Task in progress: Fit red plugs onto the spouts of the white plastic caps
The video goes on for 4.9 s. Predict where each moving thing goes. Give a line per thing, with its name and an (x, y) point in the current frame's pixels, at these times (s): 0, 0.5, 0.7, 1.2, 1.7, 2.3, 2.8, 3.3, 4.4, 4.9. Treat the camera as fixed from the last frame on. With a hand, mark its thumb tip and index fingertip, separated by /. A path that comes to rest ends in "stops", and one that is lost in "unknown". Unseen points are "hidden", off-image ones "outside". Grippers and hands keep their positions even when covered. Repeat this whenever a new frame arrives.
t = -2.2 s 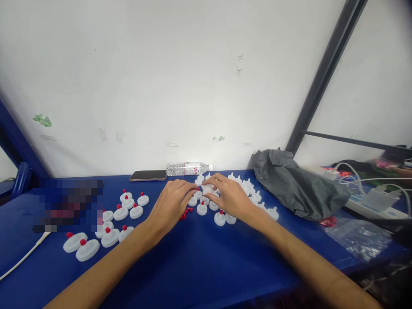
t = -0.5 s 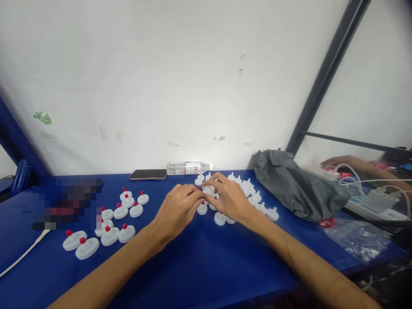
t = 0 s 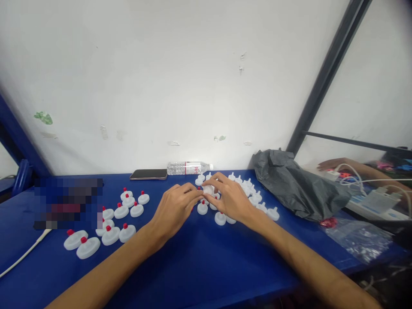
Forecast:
white plastic spouted cap: (208, 191) (207, 189) (206, 189) (200, 196) (201, 186) hidden hidden hidden hidden hidden
white plastic spouted cap: hidden hidden hidden hidden hidden hidden hidden (221, 187) (203, 192) (203, 190)
small red plug: hidden hidden (194, 193) (201, 190) (207, 187) hidden hidden hidden hidden hidden
left hand: (200, 195)/(204, 196) (205, 191)/(206, 192) (206, 192)/(202, 176) (209, 202)/(212, 185) (202, 190)/(205, 177) (185, 193)/(187, 193) (177, 191)/(178, 196) unknown
right hand: (205, 194)/(202, 186) (206, 193)/(200, 184) (208, 194)/(199, 184) (204, 200)/(195, 191) (209, 188)/(206, 185) (224, 178)/(221, 178) (222, 184)/(222, 187) (219, 183)/(223, 192) (203, 200)/(197, 181) (203, 196)/(197, 182)

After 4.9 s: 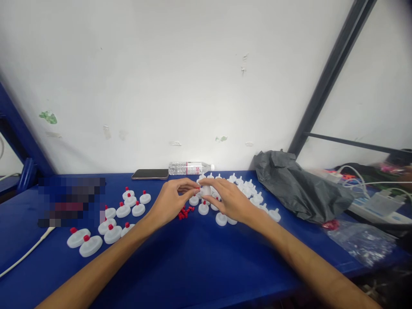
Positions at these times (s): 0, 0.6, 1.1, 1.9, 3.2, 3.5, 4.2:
white plastic spouted cap: (205, 191) (205, 185) (217, 183) (225, 183) hidden hidden hidden
left hand: (199, 189)/(201, 189) (199, 194)/(206, 191) (189, 188)/(194, 188) (186, 201)/(181, 206) (181, 202)/(183, 207) unknown
right hand: (205, 196)/(198, 183) (204, 193)/(200, 178) (215, 188)/(212, 181) (224, 178)/(223, 180) (221, 182)/(220, 179) (217, 181)/(217, 180) (213, 184)/(213, 179)

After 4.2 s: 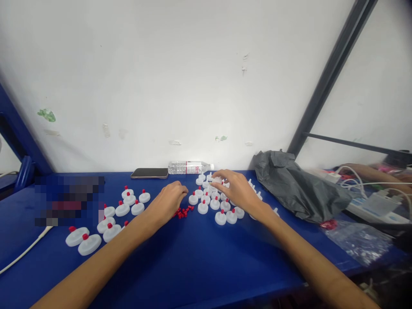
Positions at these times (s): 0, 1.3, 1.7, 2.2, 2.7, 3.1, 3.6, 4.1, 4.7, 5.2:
white plastic spouted cap: (217, 181) (208, 190) (208, 190) (204, 192) (201, 195) (210, 185) (231, 184) hidden hidden hidden
left hand: (185, 193)/(188, 197) (203, 189)/(203, 190) (207, 194)/(203, 184) (207, 196)/(211, 186) (209, 201)/(208, 192) (203, 189)/(205, 188) (192, 205)/(189, 208) (189, 205)/(187, 212) (188, 204)/(189, 209) (192, 196)/(193, 199)
right hand: (213, 183)/(213, 179) (203, 196)/(203, 188) (206, 195)/(204, 192) (206, 196)/(202, 193) (204, 201)/(201, 197) (213, 184)/(212, 182) (231, 179)/(232, 182) (226, 186)/(228, 187) (232, 182)/(234, 183) (233, 179)/(236, 181)

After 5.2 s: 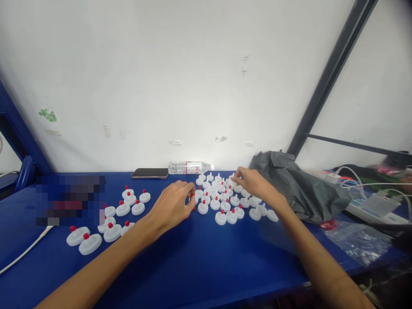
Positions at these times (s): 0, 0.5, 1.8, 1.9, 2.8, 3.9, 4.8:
white plastic spouted cap: (234, 180) (211, 190) (202, 196) (202, 196) hidden hidden hidden
left hand: (193, 196)/(193, 199) (200, 189)/(203, 191) (208, 202)/(214, 194) (209, 200)/(213, 191) (184, 207)/(184, 211) (193, 195)/(195, 196) (204, 187)/(206, 188)
right hand: (234, 179)/(236, 181) (206, 195)/(210, 187) (202, 201)/(200, 198) (203, 201)/(200, 198) (235, 189)/(237, 191) (242, 184)/(240, 184) (206, 193)/(204, 189)

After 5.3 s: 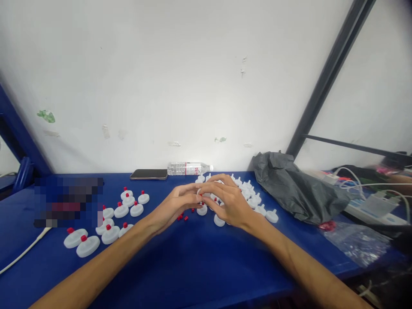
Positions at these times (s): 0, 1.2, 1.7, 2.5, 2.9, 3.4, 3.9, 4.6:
white plastic spouted cap: (201, 194) (237, 180) hidden hidden hidden hidden hidden hidden
white plastic spouted cap: hidden hidden hidden hidden (228, 179) (206, 194) (208, 196) (199, 196)
left hand: (204, 196)/(211, 186) (191, 202)/(186, 205) (191, 207)/(188, 212) (191, 214)/(190, 214) (194, 195)/(196, 196) (197, 194)/(201, 193) (202, 198)/(201, 199) (203, 198)/(211, 193)
right hand: (204, 197)/(200, 194) (235, 171)/(235, 171) (237, 183)/(237, 182) (229, 184)/(230, 185) (226, 174)/(225, 173) (203, 198)/(201, 194) (204, 198)/(201, 194) (204, 200)/(197, 196)

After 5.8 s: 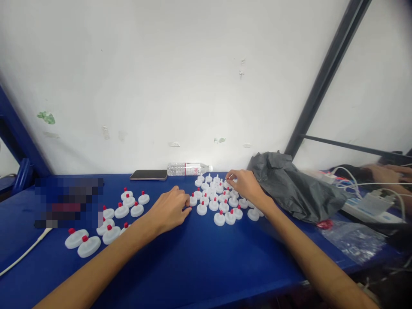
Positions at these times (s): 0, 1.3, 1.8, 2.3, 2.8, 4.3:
white plastic spouted cap: hidden (203, 196) (204, 194) (199, 194) (193, 196) hidden
left hand: (190, 207)/(187, 210) (196, 186)/(196, 188) (200, 189)/(198, 190) (199, 190)/(206, 185) (198, 185)/(203, 198) (185, 201)/(184, 205)
right hand: (228, 180)/(227, 180) (202, 200)/(198, 195) (203, 199)/(200, 196) (203, 200)/(201, 201) (200, 203)/(194, 200) (212, 189)/(217, 194)

